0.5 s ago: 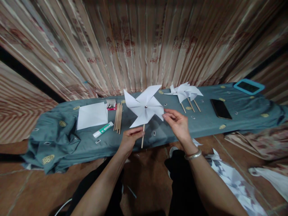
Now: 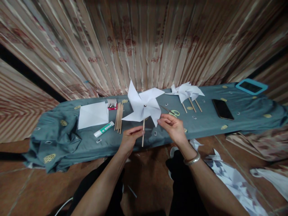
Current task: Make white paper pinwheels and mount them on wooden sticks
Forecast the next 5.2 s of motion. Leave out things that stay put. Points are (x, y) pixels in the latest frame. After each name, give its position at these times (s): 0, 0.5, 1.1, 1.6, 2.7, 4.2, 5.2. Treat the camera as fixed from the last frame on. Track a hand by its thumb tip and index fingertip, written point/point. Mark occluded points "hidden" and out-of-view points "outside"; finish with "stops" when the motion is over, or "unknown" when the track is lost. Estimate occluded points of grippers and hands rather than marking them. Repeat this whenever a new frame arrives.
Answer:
white paper pinwheel on a wooden stick: (145, 106) (145, 107) (144, 106) (149, 109) (151, 105) (158, 105) (147, 100)
left hand: (147, 131)/(143, 127) (146, 131)/(144, 127) (146, 132)/(144, 127) (149, 135)/(147, 130) (152, 130)/(148, 126) (157, 129)/(155, 128) (153, 124)/(148, 121)
right hand: (157, 121)/(159, 117) (150, 126)/(152, 126) (149, 127)/(149, 128) (173, 112)/(175, 107) (162, 118)/(163, 120) (155, 124)/(156, 131) (161, 121)/(160, 121)

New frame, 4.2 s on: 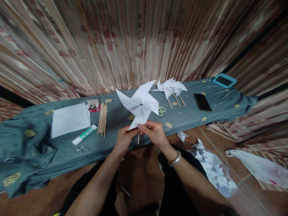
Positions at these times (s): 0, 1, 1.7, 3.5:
white paper pinwheel on a wooden stick: (141, 104) (129, 100) (128, 97) (155, 91)
left hand: (142, 130)/(140, 128) (137, 125)/(133, 122) (133, 123)/(131, 118) (120, 132)/(120, 126)
right hand: (138, 125)/(140, 132) (146, 120)/(146, 121) (133, 133)/(134, 135) (165, 104)/(168, 104)

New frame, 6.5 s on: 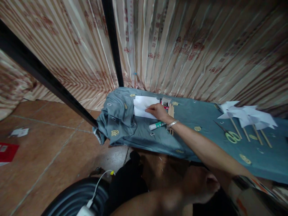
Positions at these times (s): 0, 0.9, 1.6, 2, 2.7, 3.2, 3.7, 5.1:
square white paper sheet: (145, 107) (206, 132) (206, 133) (200, 133) (200, 133) (200, 133) (202, 134) (209, 133)
right hand: (145, 110)/(148, 114) (218, 149)/(210, 145) (214, 135)/(209, 134) (209, 133)/(207, 134) (209, 132)/(209, 133) (209, 139)/(211, 131) (225, 146)/(226, 138) (227, 145)/(223, 145)

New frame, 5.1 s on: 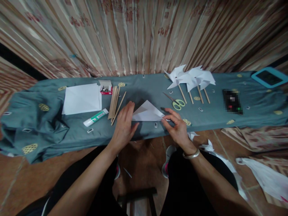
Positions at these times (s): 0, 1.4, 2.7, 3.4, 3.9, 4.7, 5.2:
square white paper sheet: (147, 113) (145, 118) (143, 116) (143, 112) (142, 114) (141, 116) (139, 115)
left hand: (138, 122)/(136, 105) (146, 130)/(148, 131) (135, 126)/(137, 121) (133, 124)/(137, 118) (133, 123)/(135, 124) (131, 123)/(133, 115) (143, 132)/(145, 119)
right hand: (163, 119)/(162, 120) (162, 125)/(153, 120) (153, 113)/(151, 115) (157, 117)/(155, 117) (155, 115)/(155, 118) (152, 114)/(153, 116) (149, 113)/(149, 114)

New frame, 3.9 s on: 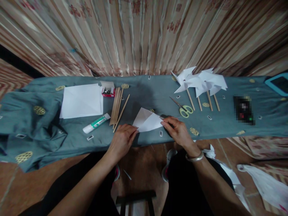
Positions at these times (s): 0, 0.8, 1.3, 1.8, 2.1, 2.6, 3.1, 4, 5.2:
left hand: (137, 131)/(139, 132) (135, 132)/(137, 122) (148, 140)/(151, 127) (149, 145)/(150, 129) (149, 146)/(149, 128) (148, 147)/(148, 129) (149, 146)/(148, 129) (135, 151)/(136, 135) (131, 155)/(130, 140)
right hand: (162, 123)/(161, 126) (159, 122)/(158, 123) (155, 120)/(154, 121) (153, 118)/(153, 119) (153, 118)/(153, 119) (153, 118)/(154, 119) (151, 122)/(155, 114) (166, 120)/(168, 110) (159, 124)/(167, 111)

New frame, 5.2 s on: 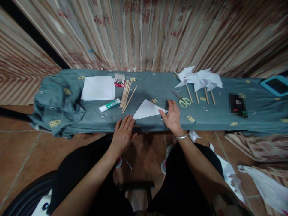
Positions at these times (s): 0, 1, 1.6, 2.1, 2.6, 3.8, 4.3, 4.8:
square white paper sheet: (148, 110) (148, 112) (155, 112) (155, 108) (159, 104) (146, 96) (139, 89) (133, 88)
scissors with light green handles: (181, 100) (180, 101) (185, 101) (185, 101) (185, 101) (181, 104) (166, 117) (158, 129)
left hand: (135, 132)/(135, 120) (136, 117)/(136, 110) (141, 114)/(145, 111) (142, 112)/(146, 113) unknown
right hand: (160, 110)/(167, 101) (181, 104)/(182, 102) (166, 104)/(163, 101) (161, 110)/(158, 110) (167, 105)/(163, 107) (181, 108)/(181, 106) (170, 123)/(168, 116) (159, 131)/(151, 127)

